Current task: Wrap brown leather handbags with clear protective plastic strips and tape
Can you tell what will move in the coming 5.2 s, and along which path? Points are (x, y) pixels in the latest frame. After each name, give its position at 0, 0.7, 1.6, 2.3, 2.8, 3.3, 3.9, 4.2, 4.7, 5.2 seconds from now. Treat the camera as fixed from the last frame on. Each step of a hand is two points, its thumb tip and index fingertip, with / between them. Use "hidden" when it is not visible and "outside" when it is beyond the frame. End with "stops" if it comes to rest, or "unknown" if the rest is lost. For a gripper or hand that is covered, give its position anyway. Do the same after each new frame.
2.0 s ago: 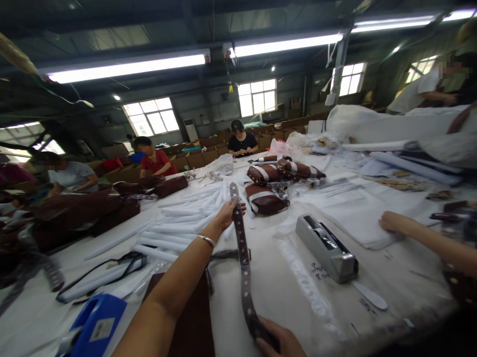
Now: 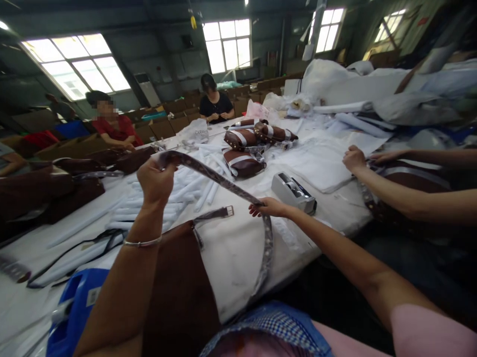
brown leather handbag with studded strap: (179, 288) (173, 280) (172, 283) (172, 278) stops
left hand: (179, 160)/(175, 158) (234, 225)/(232, 223) (231, 227)/(232, 220) (232, 228)/(231, 228) (232, 223)/(231, 220) (229, 230)/(233, 227) (232, 229)/(232, 230) (231, 228)/(231, 229) (235, 225)/(231, 224) (234, 226)/(230, 224)
right hand: (251, 209)/(249, 208) (239, 211)/(236, 214) (237, 235)/(232, 237) (238, 229)/(237, 227) (239, 230)/(234, 229) (235, 229)/(231, 232) (236, 226)/(235, 223) (236, 226)/(239, 226) (236, 227)/(238, 228) (234, 229)/(239, 229)

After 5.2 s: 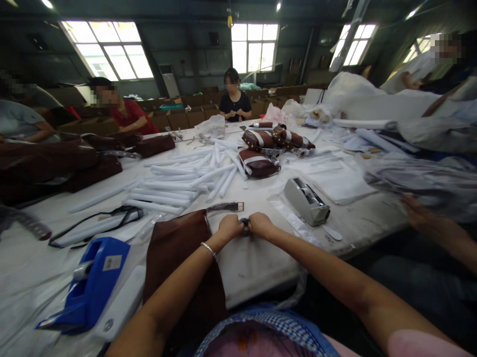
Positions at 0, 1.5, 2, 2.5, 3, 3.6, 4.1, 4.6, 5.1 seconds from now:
left hand: (245, 221)/(240, 218) (248, 225)/(243, 222) (247, 226)/(243, 222) (240, 227)/(238, 228) (243, 227)/(240, 226) (243, 234)/(240, 229) (241, 234)/(237, 229) (229, 223)/(232, 221) (236, 237)/(238, 232)
right hand: (245, 224)/(250, 224) (251, 224)/(250, 226) (250, 225)/(249, 226) (253, 228)/(257, 229) (248, 229)/(251, 227) (245, 232)/(246, 232) (248, 234)/(247, 232) (242, 221)/(239, 226) (238, 223)/(242, 234)

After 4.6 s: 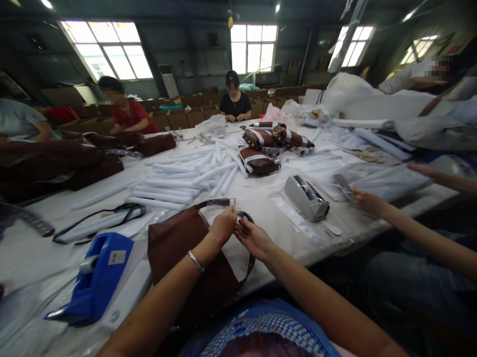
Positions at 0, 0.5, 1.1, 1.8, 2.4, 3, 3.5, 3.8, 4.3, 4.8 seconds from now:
brown leather handbag with studded strap: (188, 254) (192, 253) (198, 260) (198, 259) (194, 264) (190, 271) (198, 250) (210, 241) (211, 258) (207, 247)
left hand: (231, 219)/(234, 217) (238, 232)/(240, 228) (217, 203)/(215, 200) (212, 199)/(213, 201) (198, 204)/(192, 203) (203, 198)/(201, 197) (165, 163)/(171, 162) (196, 193)/(194, 173) (187, 207)/(186, 196) (182, 211)/(185, 207)
right hand: (244, 217)/(241, 221) (240, 219)/(244, 229) (242, 225)/(244, 238) (242, 226)/(246, 241) (243, 227)/(246, 240) (246, 214)/(248, 226) (241, 173)/(242, 188) (223, 195)/(224, 209) (198, 207)/(198, 222) (187, 214)/(186, 228)

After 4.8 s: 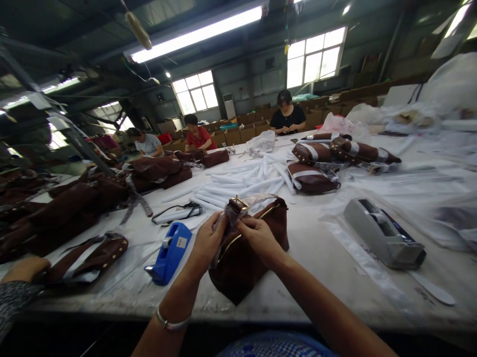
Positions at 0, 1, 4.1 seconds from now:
brown leather handbag with studded strap: (246, 253) (242, 251) (212, 222)
left hand: (230, 216)/(231, 213) (209, 220)/(214, 215) (184, 225)/(197, 227)
right hand: (233, 219)/(231, 231) (271, 221)/(271, 214) (195, 173)/(199, 174)

